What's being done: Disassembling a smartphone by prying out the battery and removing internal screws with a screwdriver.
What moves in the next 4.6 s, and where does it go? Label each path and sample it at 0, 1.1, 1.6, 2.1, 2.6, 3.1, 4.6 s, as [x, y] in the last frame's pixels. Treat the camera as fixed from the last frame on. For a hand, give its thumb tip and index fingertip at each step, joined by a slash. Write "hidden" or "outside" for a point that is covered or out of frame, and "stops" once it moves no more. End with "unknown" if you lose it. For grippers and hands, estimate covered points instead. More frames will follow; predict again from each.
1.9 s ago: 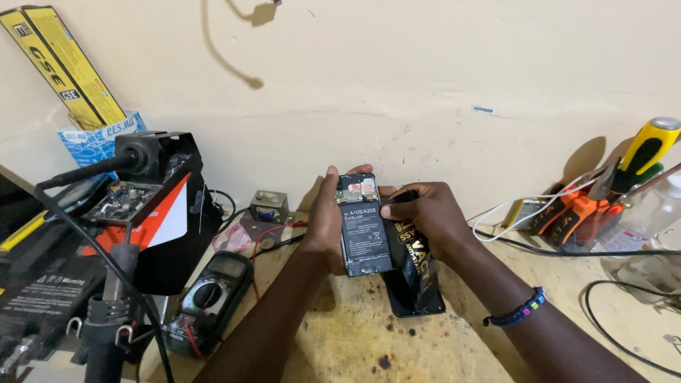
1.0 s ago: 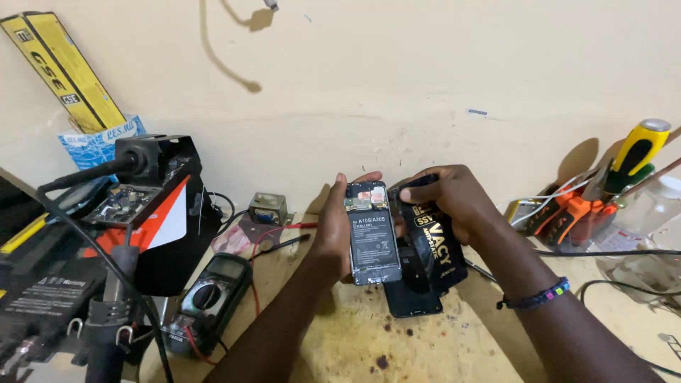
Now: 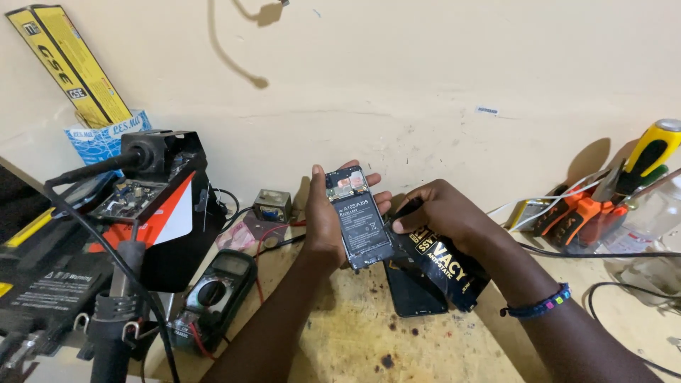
black privacy glass sheet with gold lettering: [445, 257] [433, 262] [432, 263] [434, 263] [491, 248] [484, 263] [484, 263]
right hand: [387, 229]/[390, 222] [388, 233]/[387, 223] [388, 235]/[385, 223] [388, 233]/[384, 221] [446, 215]/[446, 201] [376, 217]/[382, 205] [349, 238]/[380, 213]

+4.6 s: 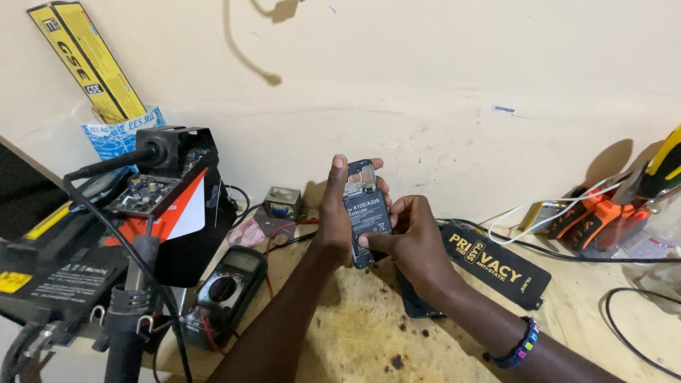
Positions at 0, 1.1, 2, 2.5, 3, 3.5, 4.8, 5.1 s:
right hand: [358, 237]/[389, 212] [355, 239]/[383, 215] [371, 231]/[382, 216] [376, 229]/[385, 217] [375, 229]/[385, 217] [373, 230]/[384, 218] [370, 227]/[379, 220] [372, 228]/[381, 224]

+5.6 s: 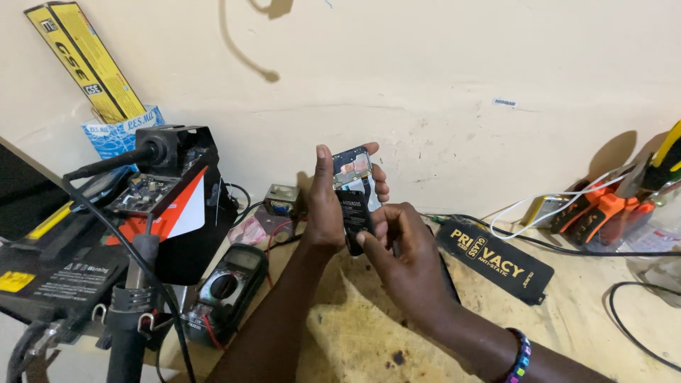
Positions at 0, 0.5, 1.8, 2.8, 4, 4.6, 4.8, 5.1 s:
opened smartphone body: [358, 198] [358, 197] [366, 204] [357, 201] [349, 195] [328, 184] stops
black phone battery: [355, 221] [350, 245] [371, 217] [396, 197] [418, 210] [396, 234] [374, 259] [353, 286]
left hand: [319, 149]/[376, 147] [314, 151]/[378, 146] [325, 148]/[389, 153] [315, 144]/[382, 144] [300, 141]/[366, 141] [271, 137]/[334, 129] stops
right hand: [362, 231]/[372, 230] [348, 267]/[343, 231] [375, 215]/[372, 196] [404, 198]/[400, 184] [389, 215]/[404, 196] [373, 244]/[386, 218] [357, 271]/[372, 237] [354, 276]/[354, 254]

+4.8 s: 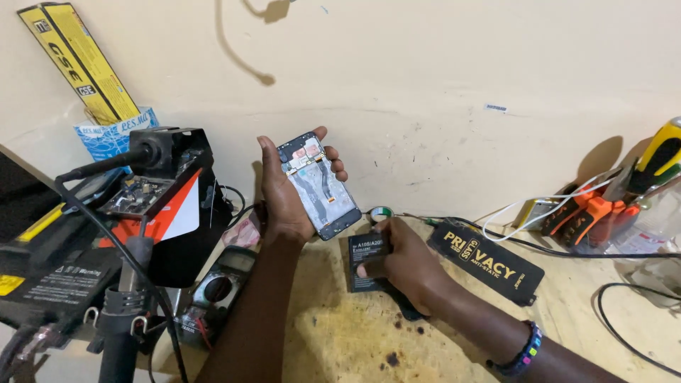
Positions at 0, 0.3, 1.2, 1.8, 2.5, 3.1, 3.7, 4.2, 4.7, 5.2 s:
opened smartphone body: [318, 185] [322, 186] [385, 224] [411, 241] [424, 264] [419, 265] [418, 271] [418, 272] [422, 272] [430, 271]
black phone battery: [368, 262] [347, 288] [349, 298] stops
left hand: [259, 140]/[323, 130] [263, 140]/[327, 130] [346, 164]/[401, 174] [380, 188]/[384, 186] [379, 220]/[384, 222] [371, 223]/[370, 238] [377, 227]/[376, 244] [376, 265]/[387, 231] [391, 275]/[393, 227] [397, 280]/[394, 227]
right hand: [351, 274]/[366, 239] [348, 279]/[348, 257] [396, 217]/[387, 207] [426, 225]/[418, 221] [433, 248]/[428, 246] [430, 251]/[429, 252] [434, 258]/[429, 257] [438, 258]/[431, 256] [441, 258]/[439, 263] [451, 250]/[440, 248]

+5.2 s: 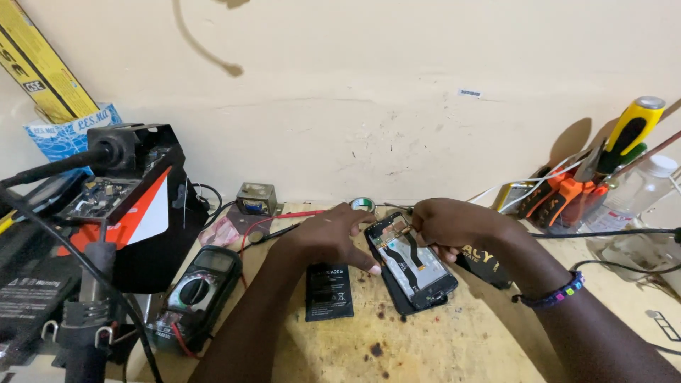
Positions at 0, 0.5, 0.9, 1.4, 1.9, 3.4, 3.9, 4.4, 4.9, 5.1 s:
opened smartphone body: [410, 261] [412, 257] [410, 257] [412, 260] [414, 252] [463, 150] [458, 176] [428, 173] [397, 187] [401, 180]
small green screwdriver: hidden hidden hidden hidden hidden [417, 208] [405, 195] [393, 181] hidden hidden
left hand: [377, 271]/[374, 218] [379, 270]/[375, 221] [383, 269]/[375, 221] [386, 270]/[373, 227] [387, 252]/[371, 222] [345, 161]/[358, 160] [417, 211]/[411, 212] [386, 192]/[386, 186] [384, 211]/[399, 183] [401, 228]/[414, 189]
right hand: [430, 239]/[419, 237] [430, 237]/[422, 236] [422, 240]/[419, 242] [427, 236]/[423, 236] [416, 229]/[416, 231] [473, 144]/[456, 140] [464, 167]/[449, 165] [439, 168]/[424, 163] [407, 178]/[394, 170] [411, 173]/[400, 165]

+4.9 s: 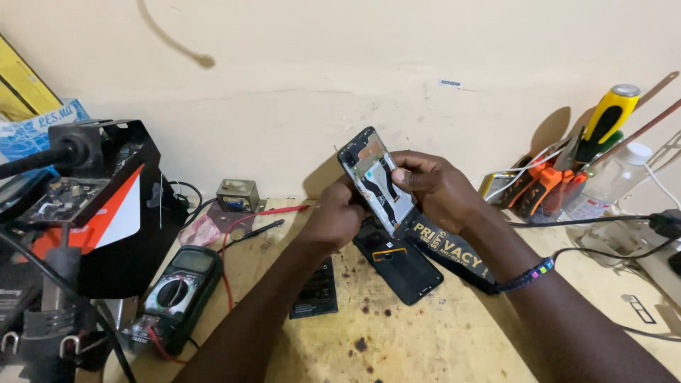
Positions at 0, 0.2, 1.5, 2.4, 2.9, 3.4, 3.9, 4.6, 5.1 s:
opened smartphone body: [379, 182] [383, 174] [307, 168] [320, 173] [318, 172] [318, 173] [318, 173] [314, 173] [305, 172]
small green screwdriver: hidden hidden [402, 195] [400, 172] [393, 180] [386, 182] [379, 184] stops
left hand: [367, 206]/[382, 177] [384, 223]/[396, 183] [315, 146]/[331, 142] [316, 147]/[347, 147] [316, 147]/[345, 146] [317, 146]/[343, 146] [318, 148]/[344, 146] [315, 148]/[340, 148] [299, 142]/[324, 145]
right hand: [388, 172]/[376, 164] [392, 167]/[381, 160] [398, 192]/[391, 163] [398, 176]/[408, 144] [388, 187]/[397, 153] [382, 189]/[392, 156] [373, 192]/[386, 159] stops

